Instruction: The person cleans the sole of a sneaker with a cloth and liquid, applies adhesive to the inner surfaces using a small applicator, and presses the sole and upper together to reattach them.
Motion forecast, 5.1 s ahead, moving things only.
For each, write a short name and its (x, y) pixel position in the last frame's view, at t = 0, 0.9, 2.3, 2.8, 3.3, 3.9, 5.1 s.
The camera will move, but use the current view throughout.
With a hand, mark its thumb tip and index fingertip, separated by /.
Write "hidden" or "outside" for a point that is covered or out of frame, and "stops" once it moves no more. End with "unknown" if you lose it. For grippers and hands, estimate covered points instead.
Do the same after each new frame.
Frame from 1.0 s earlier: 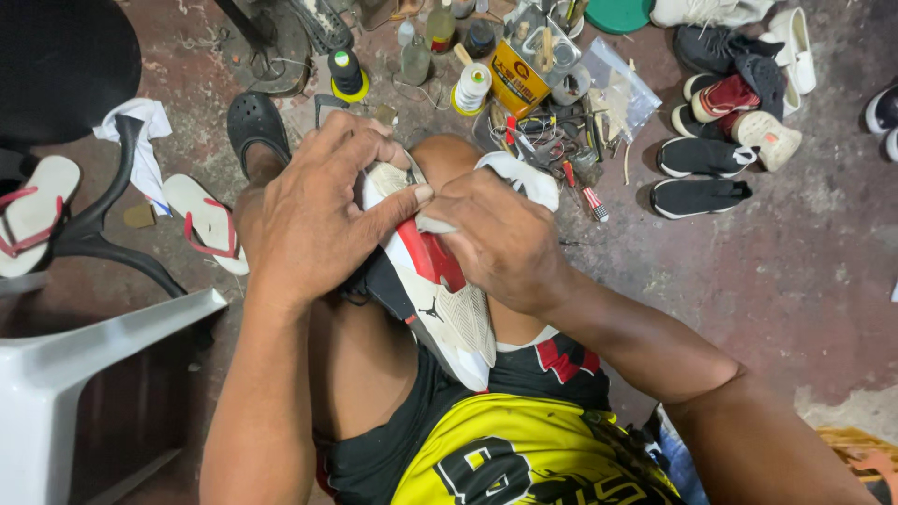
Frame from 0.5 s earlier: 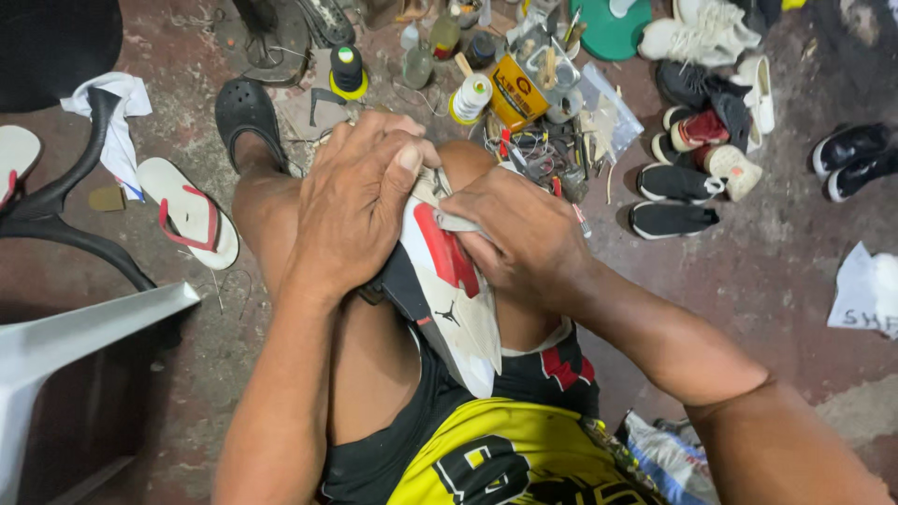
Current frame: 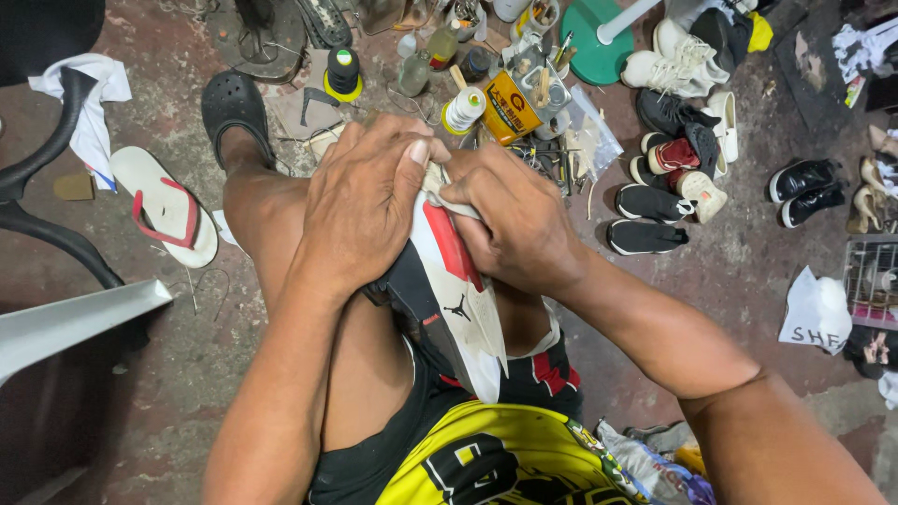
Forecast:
black, white and red sneaker: (446, 274) (447, 270) (453, 267) (458, 276) (451, 267) (453, 265) (459, 253)
white cleaning cloth: (460, 208) (472, 224) (459, 201) (464, 202) (468, 202) (460, 203) (440, 152)
left hand: (422, 147)/(435, 158) (423, 145)/(441, 148) (401, 149)/(433, 120) (402, 153)/(434, 126) (404, 156)/(438, 121) (405, 154)/(435, 119) (416, 170)/(423, 115)
right hand: (455, 213)/(453, 192) (466, 229)/(475, 216) (460, 205)/(457, 196) (431, 199)/(431, 182) (478, 225)/(477, 212) (460, 211)/(467, 195) (440, 164)/(449, 138)

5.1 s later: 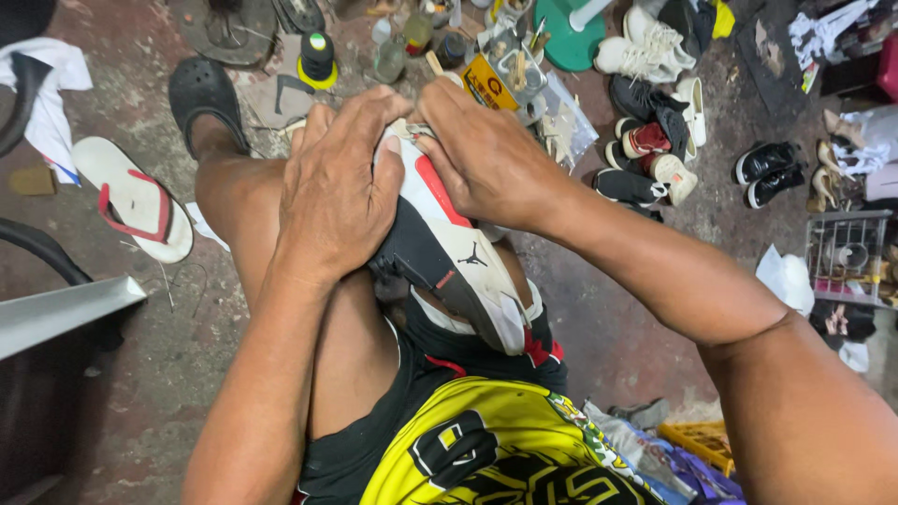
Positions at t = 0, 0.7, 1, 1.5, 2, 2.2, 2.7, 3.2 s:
black, white and red sneaker: (445, 231) (470, 251) (486, 240) (470, 255) (447, 268) (441, 270) (442, 271) (464, 272)
white cleaning cloth: (420, 133) (452, 129) (447, 110) (507, 152) (514, 167) (503, 174) (467, 210) (484, 221)
left hand: (397, 152)/(401, 97) (451, 201)/(443, 149) (462, 183)/(448, 159) (456, 184)/(433, 163) (449, 178)/(422, 162) (445, 172)/(409, 164) (431, 169)/(419, 165) (434, 202)/(441, 182)
right hand: (420, 146)/(427, 119) (452, 126)/(451, 107) (452, 112)/(450, 97) (507, 148)/(505, 126) (464, 224)/(458, 198) (453, 215)/(453, 197) (451, 212)/(450, 193) (453, 222)/(462, 202)

